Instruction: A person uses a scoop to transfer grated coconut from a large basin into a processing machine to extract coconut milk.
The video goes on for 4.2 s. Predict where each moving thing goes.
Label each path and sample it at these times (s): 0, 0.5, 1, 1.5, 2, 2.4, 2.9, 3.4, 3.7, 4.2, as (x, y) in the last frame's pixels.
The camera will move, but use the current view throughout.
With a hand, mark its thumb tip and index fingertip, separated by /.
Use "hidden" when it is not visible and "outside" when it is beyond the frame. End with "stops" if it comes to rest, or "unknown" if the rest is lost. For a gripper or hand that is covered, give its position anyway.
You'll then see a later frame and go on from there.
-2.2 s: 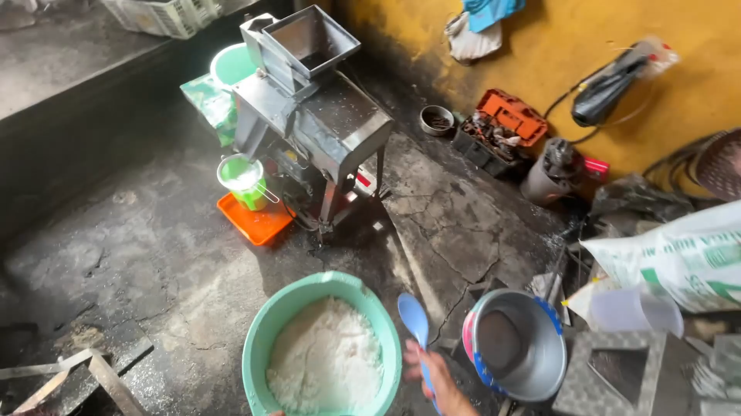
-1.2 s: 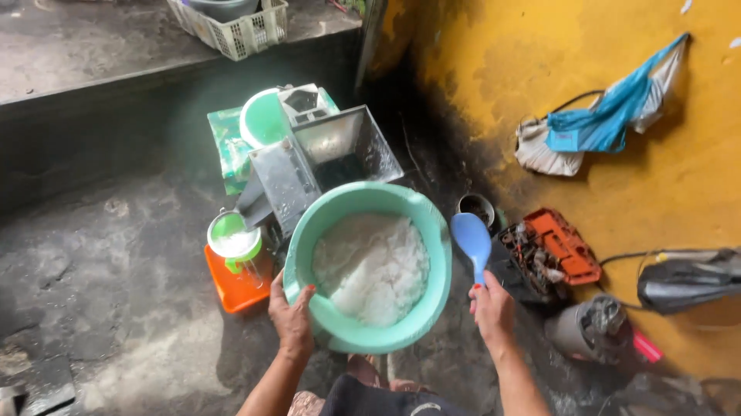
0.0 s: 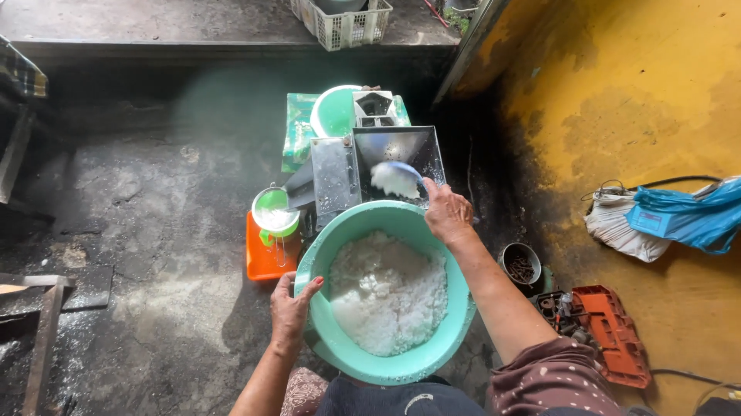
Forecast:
blue plastic scoop: (405, 172) (426, 311) (412, 269) (403, 175) (427, 294) (397, 308) (416, 243) (402, 190) (398, 291) (418, 232)
left hand: (321, 282)/(308, 277) (327, 295)/(313, 270) (326, 293)/(315, 271) (328, 292)/(317, 271) (330, 297)/(316, 274) (331, 300)/(316, 278) (331, 296)/(317, 276) (331, 289)/(318, 272) (326, 283)/(320, 269) (325, 280)/(322, 270)
right hand: (440, 203)/(426, 180) (438, 319)/(434, 320) (428, 295)/(423, 276) (440, 214)/(425, 189) (453, 306)/(469, 324) (402, 324)/(396, 309) (443, 266)/(428, 246) (448, 232)/(427, 207) (408, 299)/(395, 281) (443, 252)/(431, 234)

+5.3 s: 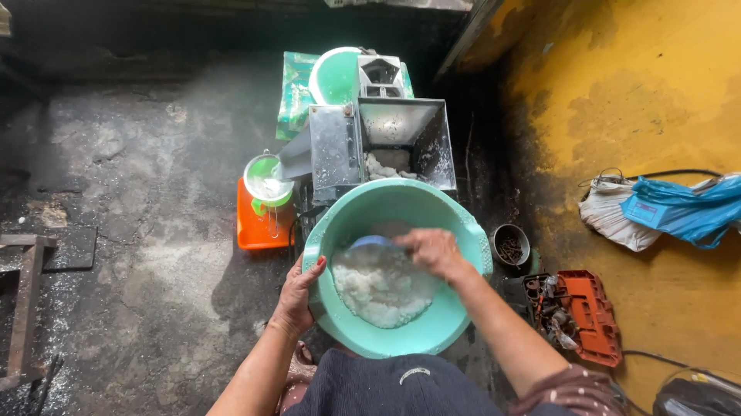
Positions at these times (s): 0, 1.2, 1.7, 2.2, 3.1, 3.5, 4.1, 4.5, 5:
large mint green plastic basin: (396, 268) (395, 267) (392, 269) (392, 268) (393, 265) (392, 268) (385, 278) (374, 276) (378, 271)
blue plastic scoop: (375, 245) (430, 158) (424, 281) (417, 262) (403, 268) (402, 255) (401, 161) (391, 145) (406, 177)
left hand: (326, 258)/(323, 249) (326, 266)/(324, 252) (325, 268)/(324, 256) (322, 267)/(322, 253) (326, 266)/(324, 254) (320, 267)/(319, 255) (319, 305)/(316, 274) (309, 314)/(302, 284) (314, 296)/(307, 271)
right hand: (415, 251)/(397, 246) (460, 194)/(442, 162) (455, 286)/(434, 281) (437, 283)/(425, 268) (421, 276)/(406, 266) (432, 274)/(417, 262) (437, 176)/(423, 178) (418, 156)/(416, 164) (438, 177)/(433, 187)

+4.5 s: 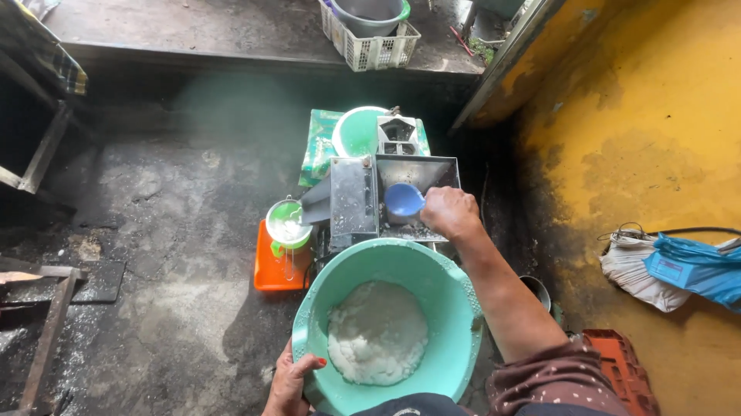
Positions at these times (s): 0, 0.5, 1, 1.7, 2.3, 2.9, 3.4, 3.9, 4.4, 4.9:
large mint green plastic basin: (387, 327) (391, 322) (410, 315) (433, 146) (441, 153) (441, 154) (437, 155) (445, 152) (448, 149) (454, 145)
blue plastic scoop: (406, 200) (420, 230) (469, 200) (420, 120) (417, 170) (443, 107) (431, 157) (412, 142) (433, 157) (429, 186)
left hand: (321, 363)/(316, 332) (327, 345)/(321, 319) (347, 345)/(347, 306) (377, 187)/(376, 138) (376, 188)/(376, 140) (376, 193)/(380, 141) (372, 189)/(379, 138) (376, 182)/(392, 131) (377, 184)/(403, 136) (380, 185)/(408, 141)
right hand: (431, 211)/(430, 218) (451, 231)/(447, 240) (501, 254)/(497, 224) (432, 157)/(433, 137) (455, 181)/(440, 172) (464, 145)/(448, 125) (453, 160)/(444, 153) (441, 165)/(449, 160) (455, 172)/(454, 173) (453, 185)/(459, 192)

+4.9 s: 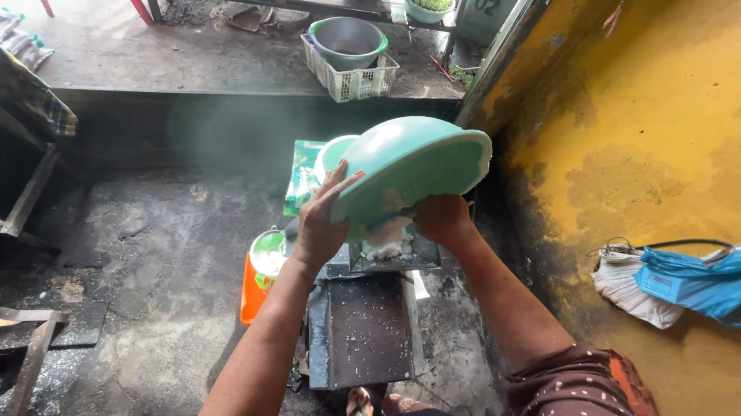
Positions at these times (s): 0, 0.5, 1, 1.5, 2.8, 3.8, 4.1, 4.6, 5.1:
large mint green plastic basin: (409, 176) (412, 176) (413, 174) (413, 174) (185, 330) (167, 340) (164, 337) (164, 359) (193, 335)
blue plastic scoop: (395, 215) (400, 215) (404, 215) (408, 215) (392, 229) (385, 238) (411, 228) (408, 259) (375, 256)
left hand: (340, 218)/(361, 175) (341, 217)/(369, 175) (342, 218)/(371, 175) (341, 218)/(368, 175) (185, 399)/(171, 394) (169, 399)/(174, 411) (169, 394)/(169, 403) (170, 411)/outside (193, 391)/outside
right hand: (418, 213)/(425, 220) (434, 182)/(438, 189) (447, 213)/(447, 204) (430, 215)/(432, 214) (417, 243)/(407, 238) (415, 241)/(394, 236) (425, 224)/(422, 228) (435, 269)/(427, 261) (405, 266)/(402, 266)

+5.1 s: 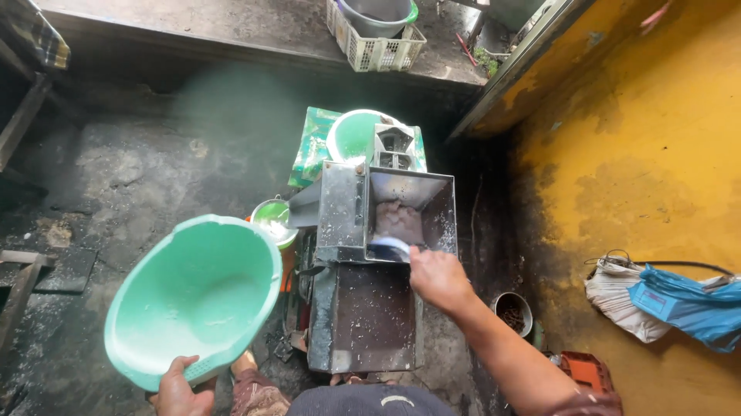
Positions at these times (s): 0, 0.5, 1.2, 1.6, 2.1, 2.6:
large mint green plastic basin: (193, 302) (195, 315) (211, 296) (198, 307) (133, 376) (132, 373)
blue plastic scoop: (393, 246) (395, 243) (405, 196) (412, 217) (426, 234) (427, 245)
left hand: (191, 359)/(166, 385) (193, 365)/(167, 394) (206, 360)/(181, 384) (198, 363)/(171, 389) outside outside
right hand: (424, 261)/(419, 260) (426, 263)/(413, 246) (429, 222)/(423, 211) (435, 233)/(431, 232) (453, 273)/(446, 243) (440, 284)/(442, 258)

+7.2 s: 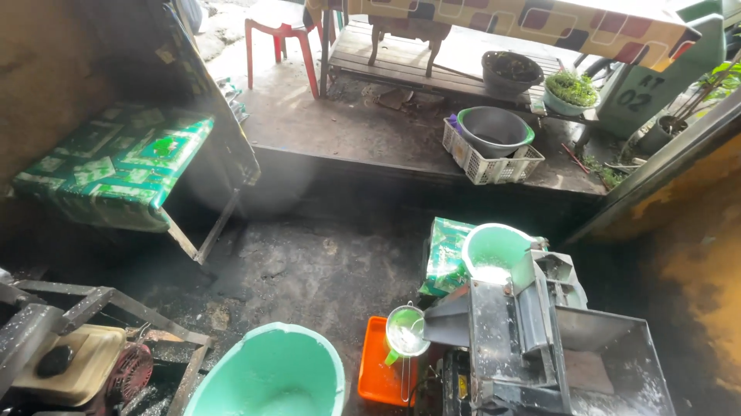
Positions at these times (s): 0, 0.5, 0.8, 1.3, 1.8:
large mint green plastic basin: hidden hidden hidden (183, 289) (237, 247)
blue plastic scoop: hidden hidden outside (430, 397) outside

